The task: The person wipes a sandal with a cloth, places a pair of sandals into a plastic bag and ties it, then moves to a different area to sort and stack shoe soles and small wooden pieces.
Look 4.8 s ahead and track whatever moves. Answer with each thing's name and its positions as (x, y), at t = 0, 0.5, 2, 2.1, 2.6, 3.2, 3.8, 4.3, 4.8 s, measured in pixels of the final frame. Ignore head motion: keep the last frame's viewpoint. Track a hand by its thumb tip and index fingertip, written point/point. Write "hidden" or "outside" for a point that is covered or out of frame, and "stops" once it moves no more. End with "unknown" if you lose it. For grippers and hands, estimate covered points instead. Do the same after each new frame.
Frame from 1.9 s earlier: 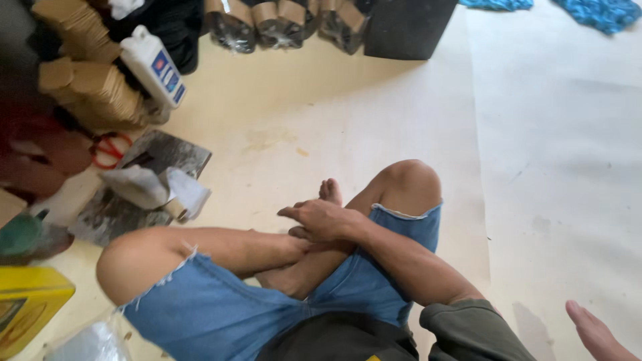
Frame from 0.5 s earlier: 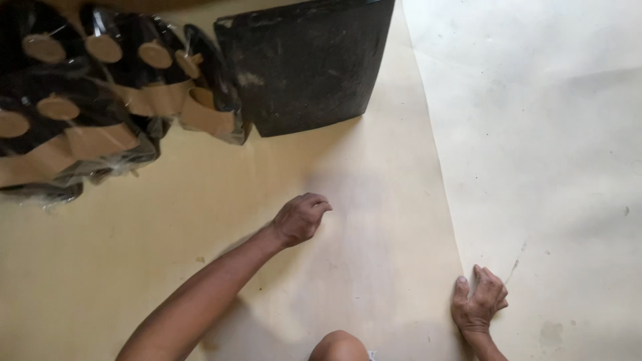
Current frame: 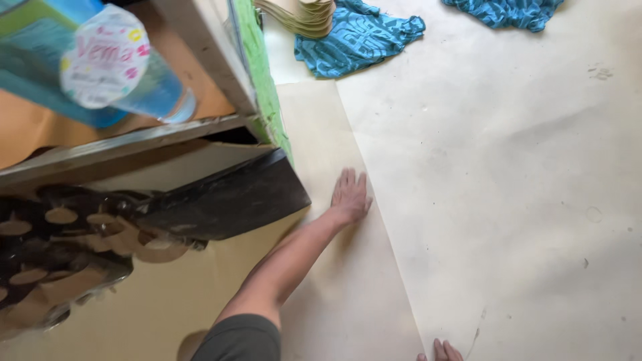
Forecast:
stack of tan shoe soles: (299, 10) (299, 10) (360, 46) (381, 73) (335, 207) outside outside outside outside
left hand: (369, 202)/(362, 184) (366, 145)/(342, 125) (360, 151)/(334, 123) (361, 148)/(333, 123) (299, 192)/(276, 179) outside outside outside outside

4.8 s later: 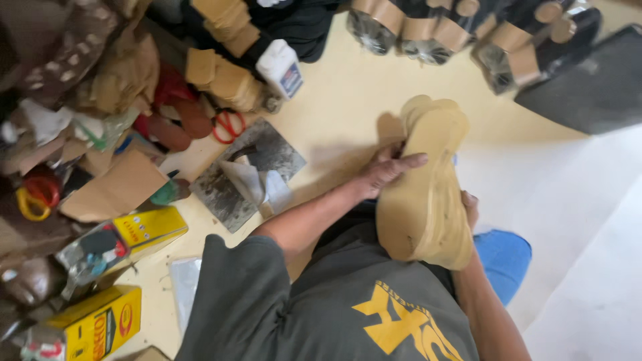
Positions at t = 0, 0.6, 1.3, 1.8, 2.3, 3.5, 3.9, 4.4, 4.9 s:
stack of tan shoe soles: (426, 186) (422, 176) (420, 156) (383, 239) (354, 171) (279, 158) stops
single tan square heel piece: hidden hidden hidden hidden hidden hidden (219, 78) (325, 131) (400, 157)
left hand: (432, 164)/(425, 150) (409, 151)/(401, 136) (409, 123)/(378, 114) (294, 196)/(276, 207) (356, 163)/(374, 140) (239, 88)/(215, 72) (233, 90)/(211, 82) (299, 133)/(319, 131) (303, 188)/(285, 167)
right hand: (466, 190)/(434, 182) (460, 187)/(436, 196) (436, 196)/(433, 154) (447, 251)/(444, 213) (468, 194)/(485, 164) (456, 234)/(461, 225) (455, 233)/(460, 223) (364, 161)/(366, 144) (404, 170)/(406, 168)

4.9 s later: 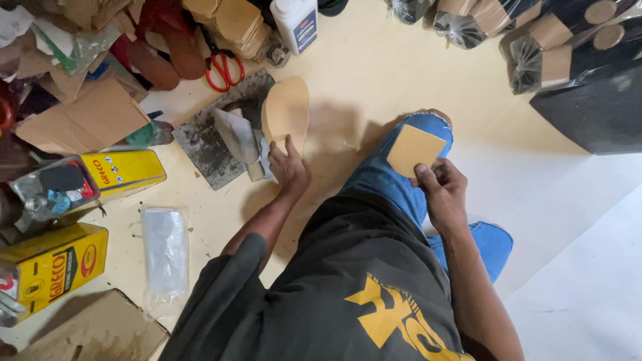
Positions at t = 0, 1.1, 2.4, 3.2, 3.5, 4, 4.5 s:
single tan shoe sole: (288, 118) (401, 92) (399, 195) (432, 166) (425, 171) (366, 128) (324, 118)
single tan square heel piece: (415, 151) (389, 163) (457, 92) (478, 101) (465, 101) (377, 174) (366, 173)
left hand: (303, 160)/(288, 135) (385, 104)/(415, 104) (431, 165)/(424, 164) (425, 159)/(430, 163) (433, 166)/(438, 164) (384, 141)/(387, 97) (323, 105)/(318, 99)
right hand: (417, 166)/(419, 164) (396, 179)/(408, 157) (464, 138)/(468, 141) (479, 148)/(480, 156) (453, 158)/(474, 153) (388, 176)/(403, 178) (376, 179)/(383, 165)

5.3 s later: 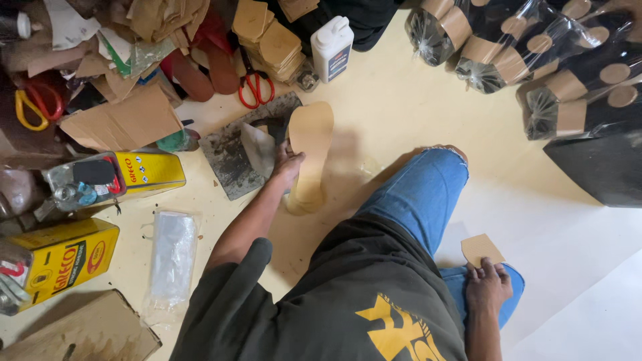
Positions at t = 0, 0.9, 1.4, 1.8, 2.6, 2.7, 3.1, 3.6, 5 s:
single tan square heel piece: (481, 251) (477, 249) (475, 248) (475, 248) (495, 261) (492, 259) (491, 260) (488, 258) (393, 201)
stack of tan square heel pieces: (280, 51) (280, 51) (280, 51) (280, 51) (283, 54) (283, 53) (284, 51) (285, 93) (383, 205)
left hand: (303, 152)/(289, 138) (302, 160)/(285, 141) (318, 178)/(301, 147) (277, 79)/(258, 80) (274, 40)/(274, 57) (275, 39)/(269, 57) (279, 38)/(279, 57) (269, 83)/(283, 83) (378, 176)/(388, 175)
right hand: (486, 258)/(496, 268) (480, 257)/(492, 262) (480, 256)/(488, 262) (481, 256)/(489, 262) (499, 269)/(506, 280) (498, 268)/(505, 279) (497, 270)/(504, 278) (495, 266)/(498, 272) (441, 193)/(424, 179)

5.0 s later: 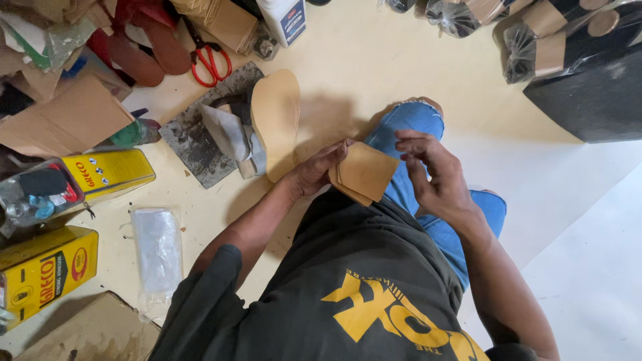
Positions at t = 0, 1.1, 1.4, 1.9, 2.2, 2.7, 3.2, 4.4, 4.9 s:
stack of tan square heel pieces: (361, 174) (343, 143) stops
left hand: (349, 146)/(361, 143) (303, 127)/(347, 125) (312, 130)/(355, 125) (312, 127)/(351, 123) (313, 124)/(358, 125) (310, 129)/(348, 131) (313, 119)/(353, 119) (301, 122)/(345, 123) (313, 124)/(350, 127)
right hand: (413, 160)/(393, 147) (353, 190)/(395, 125) (358, 189)/(398, 130) (363, 191)/(396, 129) (359, 186)/(391, 129) (363, 181)/(384, 136) (363, 180)/(369, 155) (360, 181)/(352, 155) (359, 184)/(346, 162)

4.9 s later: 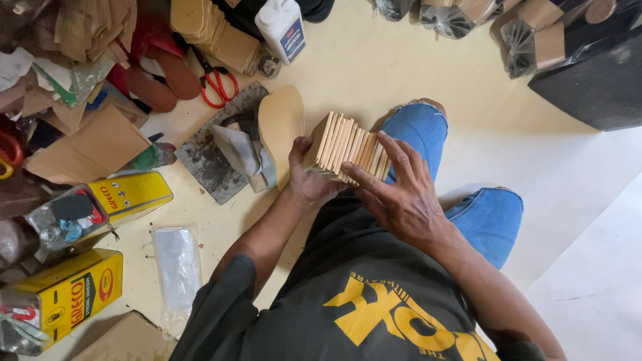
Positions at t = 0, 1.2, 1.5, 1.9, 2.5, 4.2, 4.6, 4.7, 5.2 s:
stack of tan shoe soles: (281, 130) (281, 130) (281, 130) (281, 130) (281, 130) (523, 173) (554, 190) (627, 188) outside
stack of tan square heel pieces: (347, 149) (335, 140) (250, 86) (233, 36) (230, 38) hidden hidden hidden hidden
left hand: (311, 134)/(348, 134) (309, 132)/(330, 125) (239, 90)/(243, 82) (222, 39)/(220, 33) (217, 49)/(206, 65) unknown
right hand: (360, 187)/(345, 167) (357, 197)/(353, 158) (436, 195)/(449, 158) (473, 206)/(491, 187) (452, 211)/(465, 192) (518, 181)/(512, 148) (599, 208)/(567, 175) outside/(614, 180) outside

